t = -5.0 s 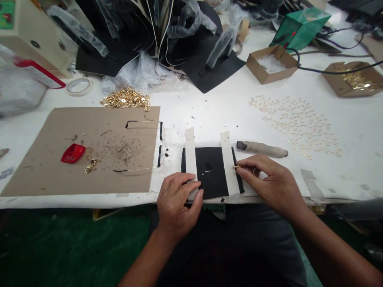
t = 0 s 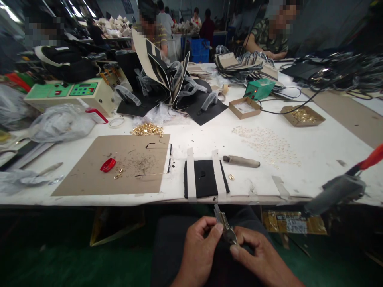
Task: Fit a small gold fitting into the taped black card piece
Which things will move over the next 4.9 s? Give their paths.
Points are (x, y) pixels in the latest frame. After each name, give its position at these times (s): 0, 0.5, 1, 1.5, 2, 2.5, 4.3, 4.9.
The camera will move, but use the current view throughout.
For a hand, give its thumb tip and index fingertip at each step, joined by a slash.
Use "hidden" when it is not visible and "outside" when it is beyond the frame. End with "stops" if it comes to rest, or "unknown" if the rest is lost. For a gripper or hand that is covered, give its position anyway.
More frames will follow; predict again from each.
bunch of keys with small folding blade: (226, 228) (227, 227) (218, 232) (213, 204) (209, 183) (205, 180) stops
left hand: (223, 224)/(224, 228) (223, 235)/(226, 244) (204, 231)/(209, 236) (200, 198)/(204, 205) (203, 192)/(201, 184) (202, 194)/(202, 188) stops
right hand: (230, 245)/(242, 255) (225, 234)/(222, 234) (227, 241)/(231, 248) (218, 210)/(220, 215) (211, 184)/(219, 191) (208, 179)/(218, 181) (206, 180)/(214, 185) (206, 180)/(213, 182)

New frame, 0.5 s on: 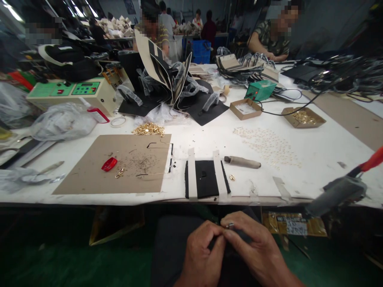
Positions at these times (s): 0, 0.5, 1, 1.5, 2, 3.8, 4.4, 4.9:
bunch of keys with small folding blade: (229, 226) (219, 232) (214, 204) (210, 182) (206, 180) stops
left hand: (225, 235)/(228, 244) (206, 230)/(211, 235) (202, 198)/(206, 204) (205, 192)/(202, 183) (204, 194)/(203, 187) stops
right hand: (227, 234)/(224, 233) (228, 241)/(233, 248) (219, 210)/(221, 214) (212, 184)/(220, 191) (210, 179)/(219, 181) (207, 179)/(215, 185) stops

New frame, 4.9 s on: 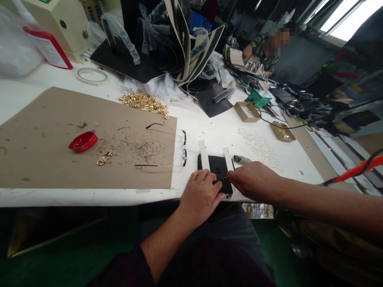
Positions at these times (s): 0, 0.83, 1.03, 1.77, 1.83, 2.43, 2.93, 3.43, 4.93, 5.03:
bunch of keys with small folding blade: (226, 178) (224, 180) (224, 180) (225, 180) (225, 180) (223, 178) (233, 182) (244, 187) (236, 188) (235, 190)

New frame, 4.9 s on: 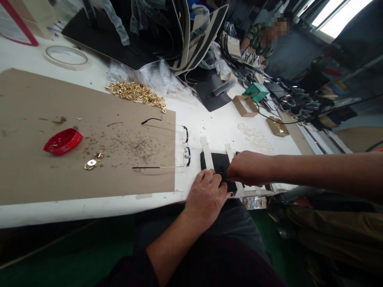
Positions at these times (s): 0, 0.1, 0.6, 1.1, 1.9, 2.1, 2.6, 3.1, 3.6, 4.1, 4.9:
bunch of keys with small folding blade: (242, 186) (241, 188) (247, 189) (253, 190) (258, 205) (250, 196) (234, 178) (229, 178) stops
left hand: (229, 193)/(224, 186) (228, 193)/(225, 186) (228, 193)/(224, 187) (228, 192)/(225, 186) (254, 202)/(256, 189) (268, 209)/(273, 208) (233, 189)/(235, 185) (230, 188)/(232, 182) stops
right hand: (234, 177)/(238, 180) (234, 177)/(239, 180) (233, 181)/(237, 183) (226, 179)/(230, 187) (267, 211)/(258, 218) (270, 213)/(261, 224) (241, 178)/(240, 183) (234, 177)/(237, 184) (234, 176)/(238, 185) (232, 179)/(234, 183) (234, 176)/(238, 182)

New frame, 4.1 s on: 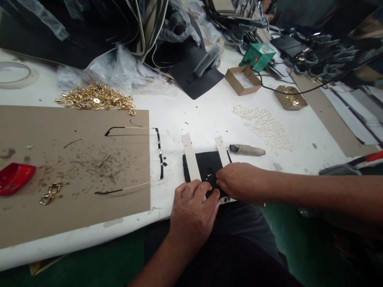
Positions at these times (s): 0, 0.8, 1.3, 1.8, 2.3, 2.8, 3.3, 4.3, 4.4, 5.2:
bunch of keys with small folding blade: (220, 183) (221, 182) (223, 182) (226, 182) (226, 183) (225, 184) (220, 177) (210, 178) (210, 177) (227, 185)
left hand: (217, 198)/(219, 192) (218, 200)/(220, 193) (220, 199)/(222, 193) (214, 189)/(208, 174) (214, 189)/(209, 174) (214, 190)/(208, 176) (216, 193)/(207, 177) (217, 193)/(206, 176) unknown
right hand: (223, 185)/(227, 188) (224, 182)/(231, 188) (225, 180)/(232, 191) (228, 181)/(235, 192) (228, 182)/(235, 191) (228, 182)/(234, 192) (229, 179)/(234, 178) (227, 179)/(223, 181) (226, 180)/(222, 181) (234, 189)/(226, 181)

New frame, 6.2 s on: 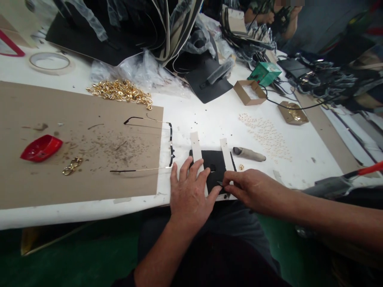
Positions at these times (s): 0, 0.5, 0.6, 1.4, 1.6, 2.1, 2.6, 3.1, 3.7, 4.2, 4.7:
bunch of keys with small folding blade: (221, 184) (218, 182) (218, 183) (220, 186) (220, 186) (228, 182) (225, 184) (224, 181) (223, 180) (219, 174) (221, 178)
right hand: (229, 187)/(227, 189) (225, 186)/(223, 188) (224, 187)/(223, 189) (222, 192)/(220, 192) (222, 193)/(220, 192) (231, 189)/(229, 186) (230, 181)/(233, 186) (229, 180)/(234, 185) (225, 179)/(231, 181) (222, 176)/(226, 182) (223, 178)/(227, 183)

